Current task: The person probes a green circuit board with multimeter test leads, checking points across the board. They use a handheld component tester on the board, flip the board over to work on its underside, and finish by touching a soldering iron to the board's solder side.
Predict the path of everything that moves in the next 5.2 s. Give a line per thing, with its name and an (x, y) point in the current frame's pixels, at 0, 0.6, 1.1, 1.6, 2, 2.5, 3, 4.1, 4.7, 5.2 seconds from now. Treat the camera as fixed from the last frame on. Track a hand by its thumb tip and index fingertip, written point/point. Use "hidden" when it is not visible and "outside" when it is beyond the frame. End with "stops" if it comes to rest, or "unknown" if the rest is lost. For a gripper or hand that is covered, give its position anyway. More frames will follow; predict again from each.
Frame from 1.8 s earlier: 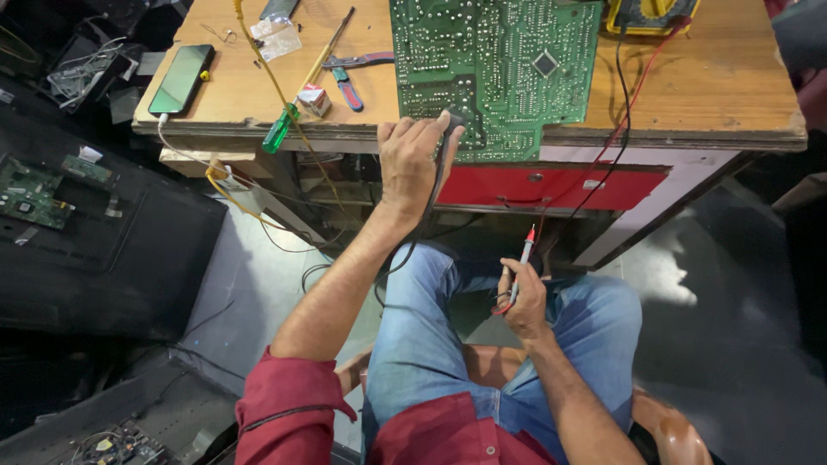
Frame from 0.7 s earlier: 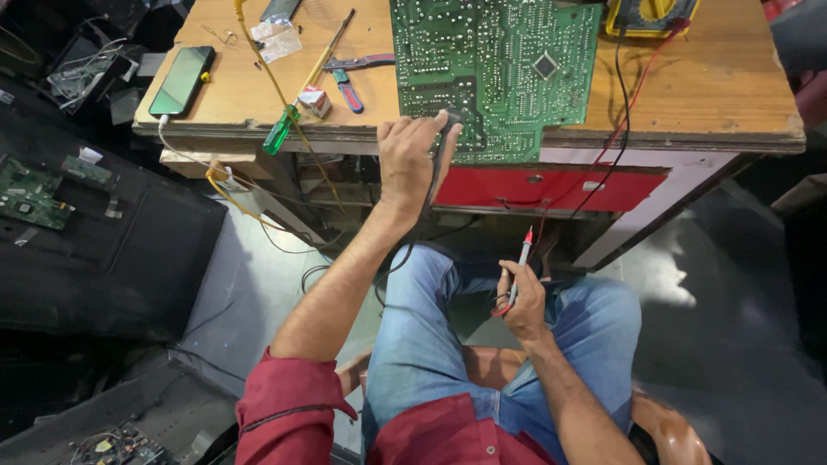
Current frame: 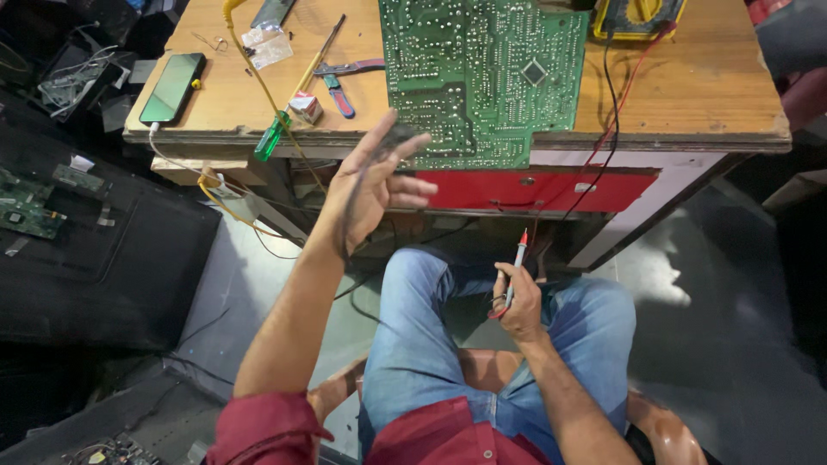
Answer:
black power plug with cord: (398, 136) (361, 146) (446, 130) (450, 126) stops
left hand: (389, 155)/(388, 113) (358, 168)/(365, 149) (427, 159)/(435, 119) (430, 156)/(441, 118) (431, 160)/(442, 118) (437, 156)/(444, 119) (437, 160)/(445, 122) (447, 145)/(436, 139) (449, 142)/(433, 157) (450, 138)/(435, 153)

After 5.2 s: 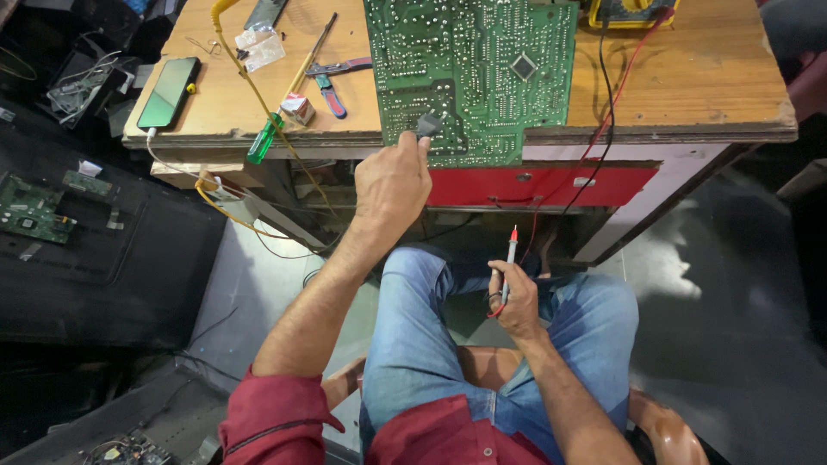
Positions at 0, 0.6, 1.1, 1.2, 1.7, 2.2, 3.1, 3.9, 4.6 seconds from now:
left hand: (426, 140)/(413, 155) (434, 143)/(419, 164) (433, 143)/(420, 165) (435, 145)/(422, 166) (439, 142)/(428, 167) (426, 144)/(420, 120) (411, 138)/(412, 116) (426, 153)/(434, 120) (426, 153)/(435, 120)

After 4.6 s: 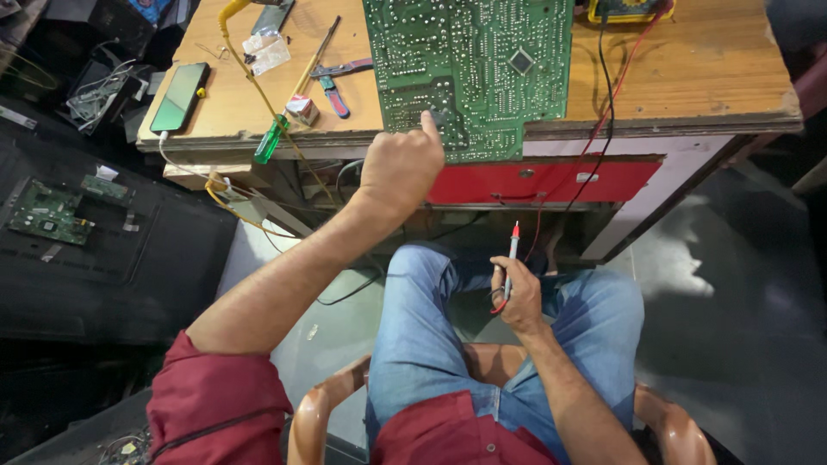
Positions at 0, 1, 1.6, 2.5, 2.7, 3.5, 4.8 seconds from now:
left hand: (420, 147)/(429, 114) (419, 149)/(425, 115) (419, 147)/(423, 115) (419, 140)/(414, 125) (420, 139)/(407, 152) (432, 133)/(416, 142) (445, 128)/(428, 142)

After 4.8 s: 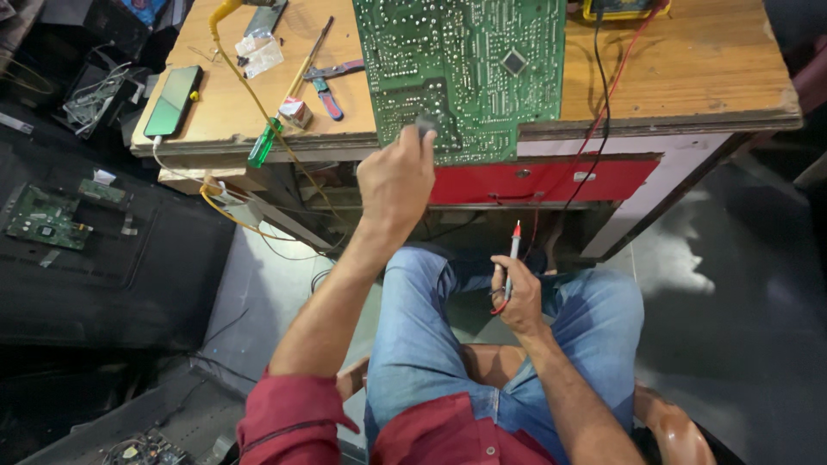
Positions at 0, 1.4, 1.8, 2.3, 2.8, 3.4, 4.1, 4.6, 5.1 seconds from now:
red-lead multimeter probe: (513, 256) (463, 158) (428, 150) (426, 133) (424, 126) (414, 117) (408, 126) (412, 124) (402, 135)
black-lead multimeter probe: hidden (283, 151) (315, 127) (338, 134) (344, 131) (347, 131) (339, 143) stops
left hand: (436, 131)/(420, 146) (308, 125)/(294, 105) (348, 115)/(339, 105) (370, 122)/(362, 113) stops
right hand: (498, 271)/(495, 259) (447, 169)/(469, 113) (420, 148)/(414, 124) (417, 130)/(419, 115) (413, 126)/(419, 109) (403, 120)/(407, 100) (400, 132)/(399, 110) (401, 129)/(401, 106) (396, 140)/(389, 121)

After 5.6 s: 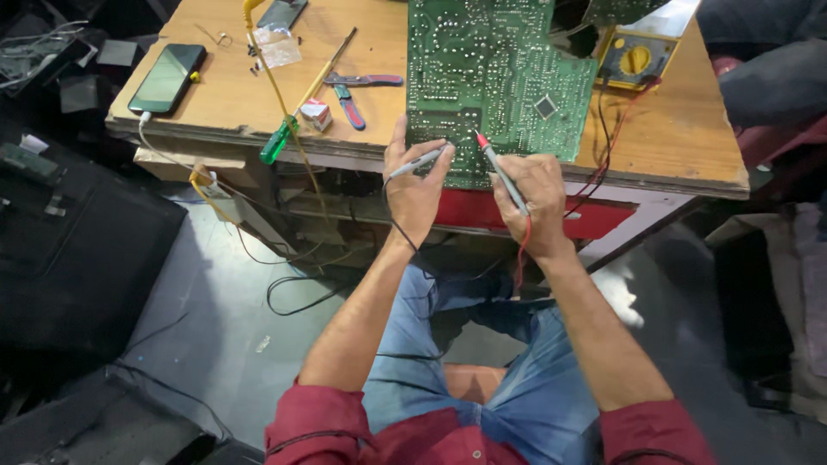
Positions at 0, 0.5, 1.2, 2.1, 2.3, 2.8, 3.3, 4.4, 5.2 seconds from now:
red-lead multimeter probe: (500, 172) (480, 178) (473, 172) (504, 151) (527, 126) (514, 115) (596, 130) hidden (620, 109)
black-lead multimeter probe: (419, 161) (421, 160) (418, 159) (422, 158) (424, 157) (423, 157) (437, 207) hidden (636, 102)
left hand: (449, 153)/(441, 143) (449, 152)/(441, 142) (445, 152)/(437, 143) (445, 152)/(435, 143) (443, 150)/(435, 141) (442, 150)/(433, 141) (437, 196)/(431, 194) (176, 27)/(188, 35) unknown
right hand: (495, 178)/(498, 160) (476, 194)/(474, 168) (458, 198)/(466, 166) (497, 159)/(505, 143) (535, 113)/(529, 122) (514, 97)/(513, 111) (593, 121)/(590, 128) (613, 123)/(619, 109) (431, 127)/(432, 106)

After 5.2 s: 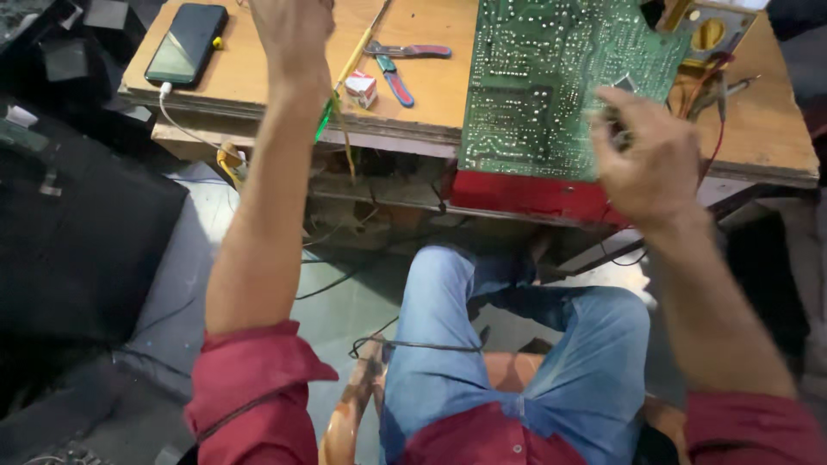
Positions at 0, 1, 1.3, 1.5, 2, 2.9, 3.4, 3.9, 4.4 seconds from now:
green circuit board: (566, 71) (566, 71) (567, 77) (565, 75) (571, 91) (559, 107) (560, 108) (558, 102) (569, 105)
yellow soldering iron: hidden (579, 182) (603, 155) (607, 149) (636, 163) (640, 170) (649, 161) (654, 152) (688, 150)
right hand: (589, 116)/(598, 92) (542, 192)/(559, 183) (553, 174)/(578, 158) (562, 169)/(583, 153) (586, 184)/(609, 169) (589, 192)/(615, 179) (598, 185)/(624, 169) (608, 181)/(631, 162) (639, 186)/(679, 151)

